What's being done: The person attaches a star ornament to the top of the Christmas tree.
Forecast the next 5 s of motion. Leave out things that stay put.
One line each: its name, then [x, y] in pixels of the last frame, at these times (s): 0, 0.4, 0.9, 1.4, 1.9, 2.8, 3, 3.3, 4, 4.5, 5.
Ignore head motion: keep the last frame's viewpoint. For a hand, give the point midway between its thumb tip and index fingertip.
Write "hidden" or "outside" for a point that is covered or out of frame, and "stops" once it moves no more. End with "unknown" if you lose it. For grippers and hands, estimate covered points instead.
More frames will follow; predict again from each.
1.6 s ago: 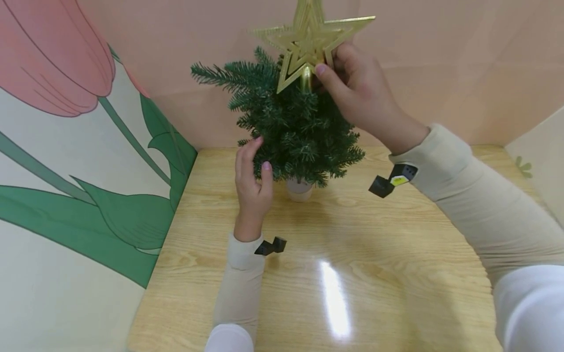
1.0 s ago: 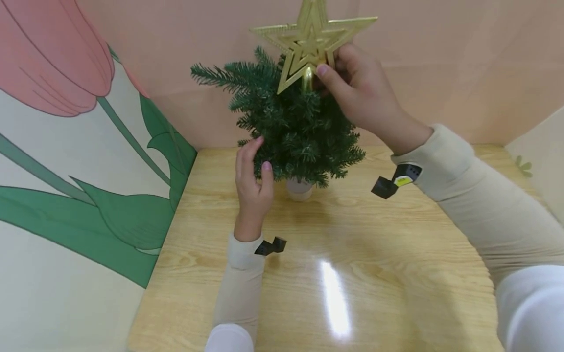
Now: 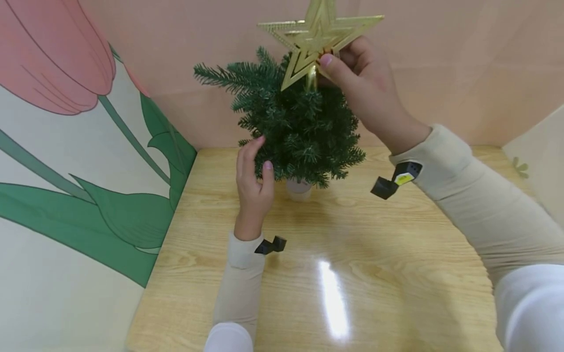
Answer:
right hand: [332, 52] [337, 44] [337, 43] [335, 46] [336, 46] [339, 44] [339, 43] [339, 40] [355, 25] [357, 25] [351, 29]

